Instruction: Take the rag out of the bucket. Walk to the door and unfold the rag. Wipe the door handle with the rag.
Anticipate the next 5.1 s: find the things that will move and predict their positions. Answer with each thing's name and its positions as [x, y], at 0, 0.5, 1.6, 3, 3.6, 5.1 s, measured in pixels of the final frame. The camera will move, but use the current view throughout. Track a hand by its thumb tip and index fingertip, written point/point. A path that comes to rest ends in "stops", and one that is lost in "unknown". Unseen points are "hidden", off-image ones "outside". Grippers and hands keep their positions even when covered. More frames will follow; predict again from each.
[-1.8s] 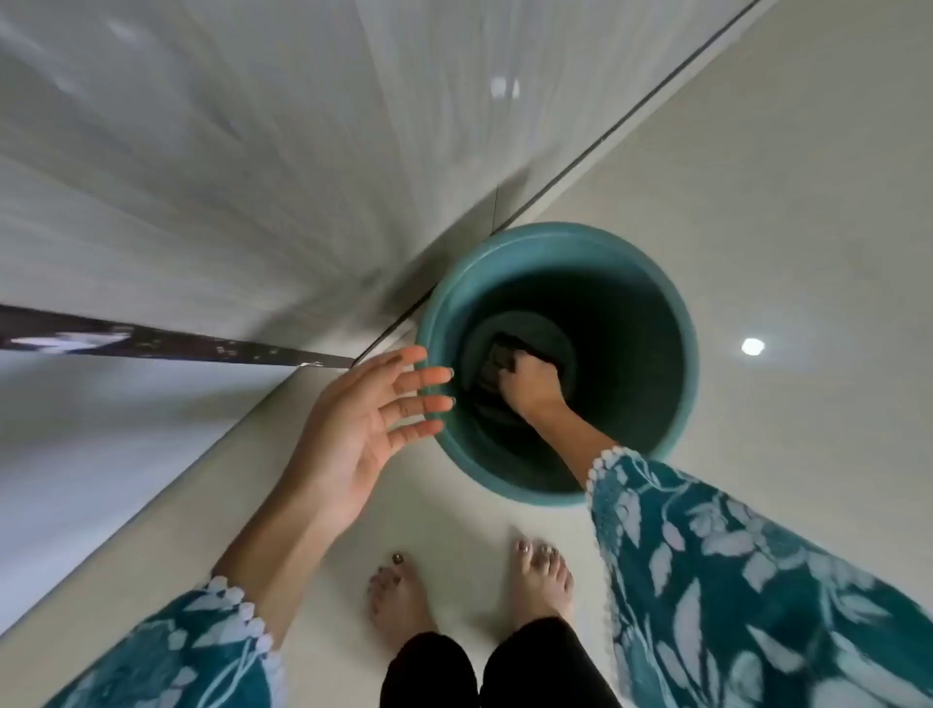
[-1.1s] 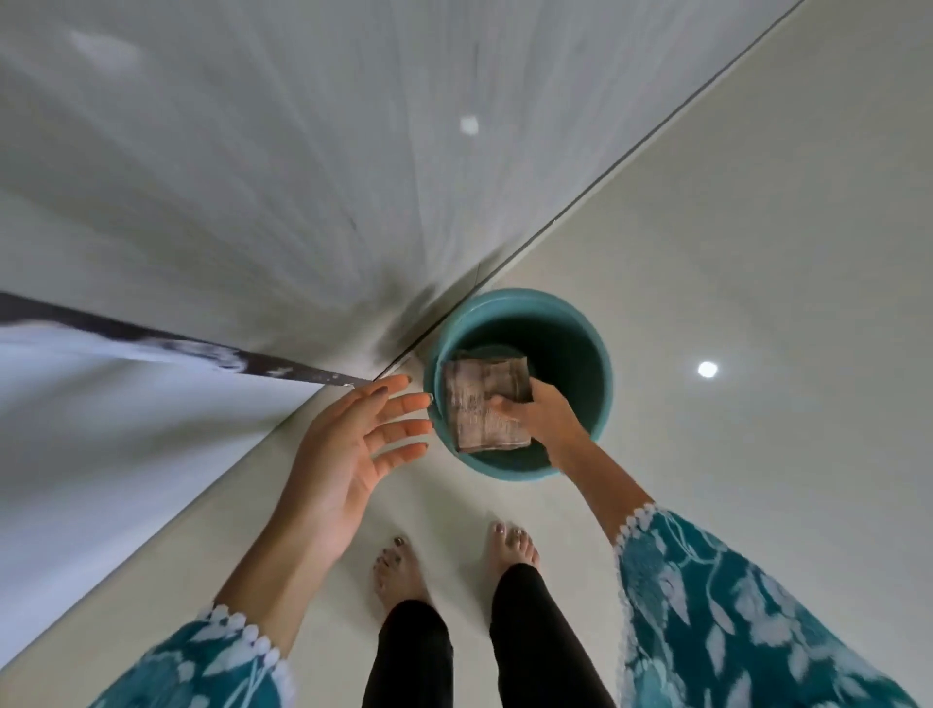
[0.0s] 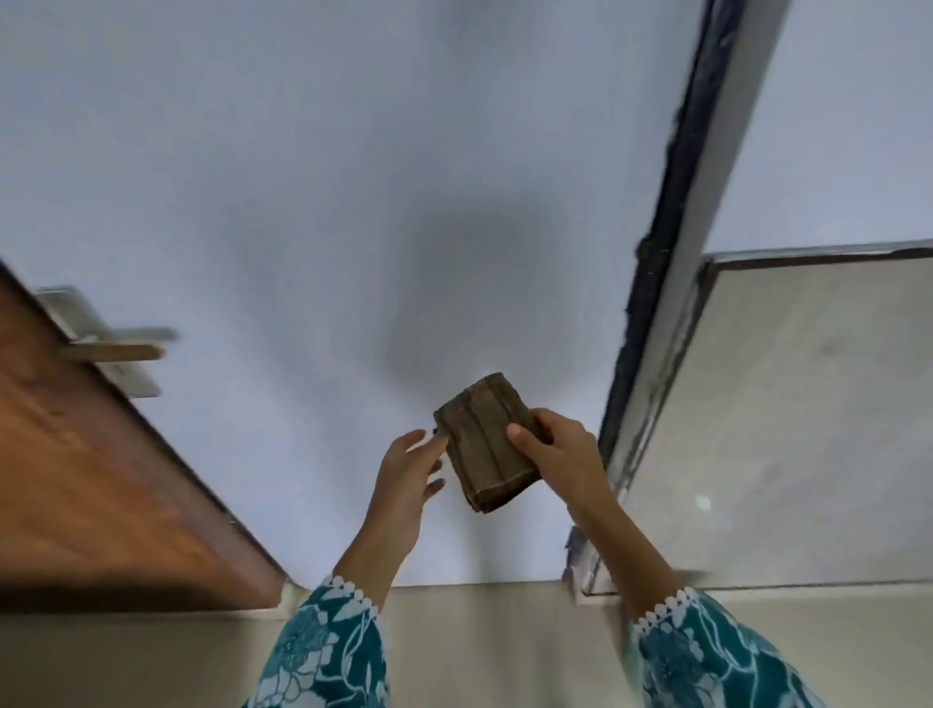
brown striped rag: [488, 441] [134, 513] [55, 408] [76, 453] [28, 418] [106, 359]
left hand: [448, 434]/[438, 429] [97, 484]/[188, 475] outside/[46, 403] [46, 429]/[71, 413] [37, 403]/[47, 399] outside
right hand: [511, 427]/[507, 424] [129, 487]/[125, 485] [74, 325]/[68, 329] [75, 435]/[124, 422] outside/[65, 360] [64, 362]/[64, 357]

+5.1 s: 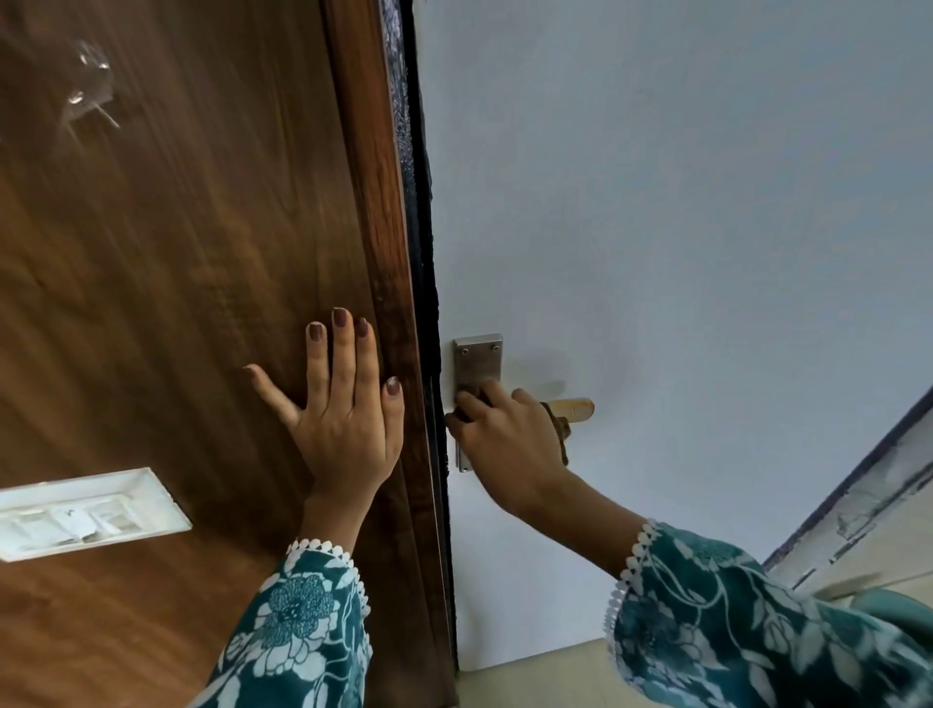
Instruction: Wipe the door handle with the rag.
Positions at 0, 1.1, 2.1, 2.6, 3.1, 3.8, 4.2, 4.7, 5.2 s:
brown striped rag: [553, 428] [594, 409] [568, 472] [502, 479] [462, 484] [473, 482] [473, 480] [575, 452] [556, 449]
right hand: [479, 438]/[463, 430] [545, 432]/[509, 408] [588, 435]/[574, 409] [529, 444]/[521, 421] [481, 450]/[473, 429] [491, 447]/[485, 427] [485, 444]/[482, 424] [583, 440]/[596, 403] [558, 442]/[568, 410]

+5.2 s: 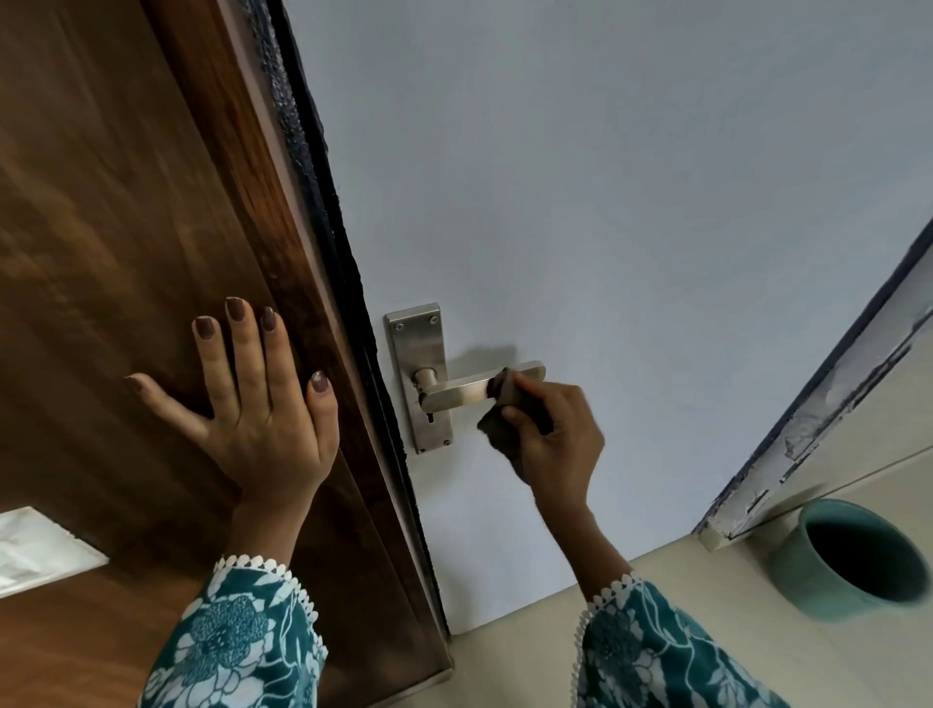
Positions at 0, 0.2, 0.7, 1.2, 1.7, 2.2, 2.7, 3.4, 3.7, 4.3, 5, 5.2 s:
brown striped rag: [510, 418] [523, 414] [522, 411] [435, 427] [488, 408] [452, 416] [440, 416] [474, 405] [433, 413] [521, 371] [492, 361] [501, 366]
right hand: [512, 410]/[519, 375] [532, 396]/[545, 362] [528, 406]/[533, 375] [442, 425]/[441, 397] [490, 409]/[497, 382] [452, 421]/[448, 405] [433, 416]/[436, 394] [468, 405]/[471, 380] [434, 407]/[435, 388] [513, 337]/[512, 300] [445, 386]/[460, 348] [493, 377]/[499, 340]

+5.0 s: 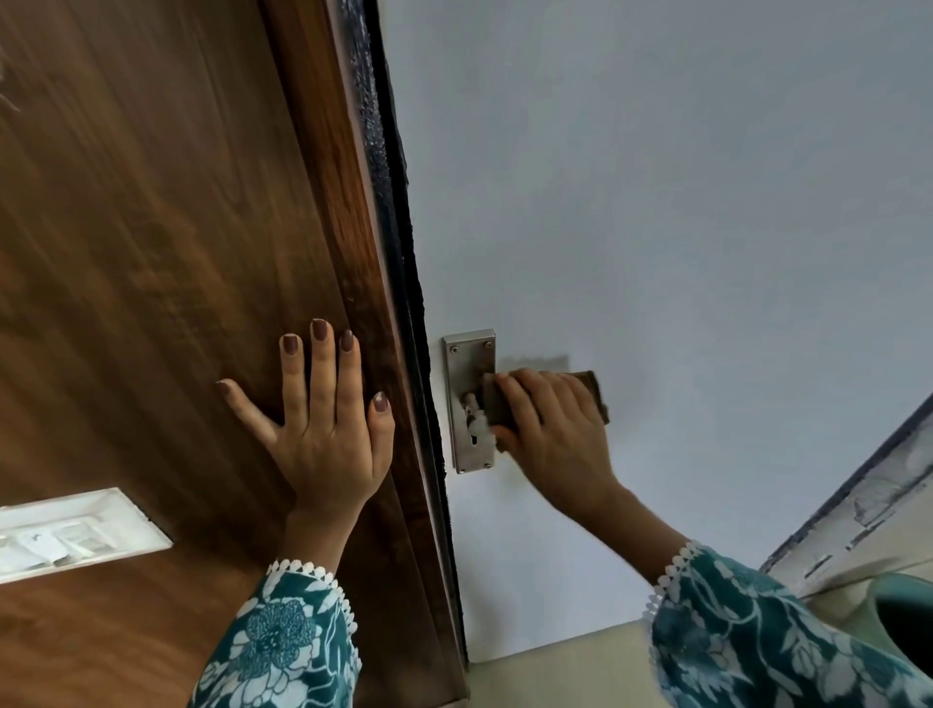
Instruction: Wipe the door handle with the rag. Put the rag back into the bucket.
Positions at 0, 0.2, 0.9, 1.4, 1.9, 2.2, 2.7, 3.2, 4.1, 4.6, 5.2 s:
brown striped rag: [542, 391] [550, 397] [519, 399] [576, 415] [497, 441] [519, 440] [454, 456] [560, 440] [570, 400] [632, 467] [559, 497]
left hand: [370, 388]/[342, 330] [370, 388]/[342, 330] [372, 388]/[342, 329] [373, 386]/[342, 331] [373, 387]/[343, 329] [373, 387]/[341, 328] [374, 388]/[343, 330] [370, 388]/[341, 330] [375, 396]/[341, 335] [378, 387]/[340, 328] [538, 493]/[531, 486]
right hand: [494, 412]/[511, 375] [542, 407]/[551, 370] [503, 411]/[513, 375] [611, 384]/[595, 378] [538, 425]/[526, 412] [557, 411]/[542, 403] [480, 428]/[472, 417] [585, 402]/[573, 399] [573, 417]/[580, 375] [640, 433]/[630, 429] [625, 427]/[587, 430]

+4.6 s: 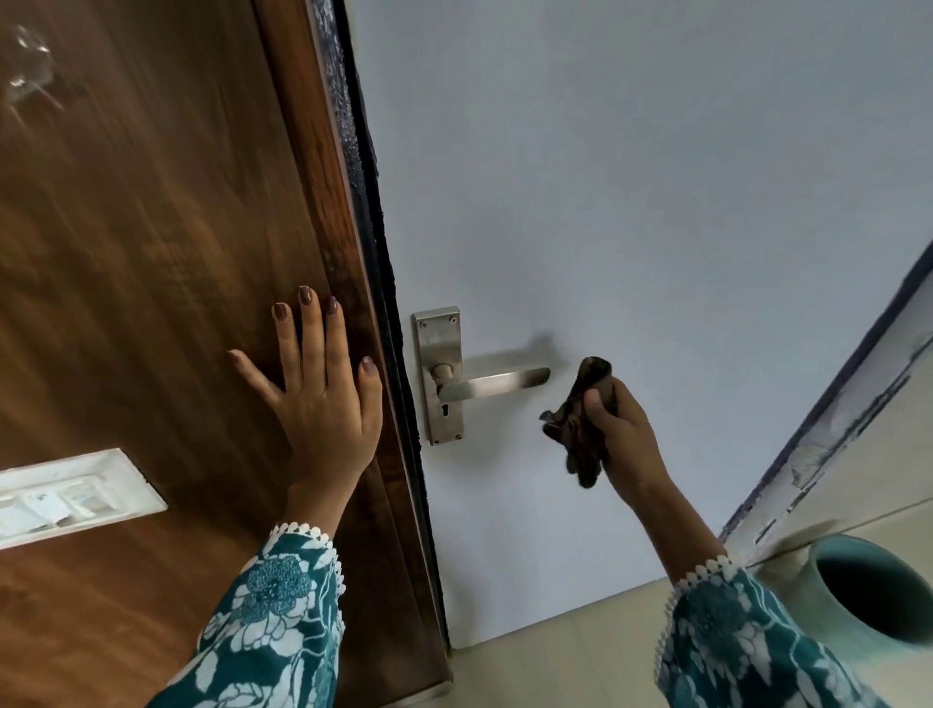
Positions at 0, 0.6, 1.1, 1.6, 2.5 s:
brown striped rag: [580, 422] [517, 446] [549, 449] [929, 550] outside
left hand: [356, 351]/[321, 299] [499, 443]/[493, 438] [530, 436]/[530, 428] [900, 524]/[887, 509] outside
right hand: [586, 392]/[578, 391] [570, 382]/[541, 391] [589, 451]/[569, 437] outside outside

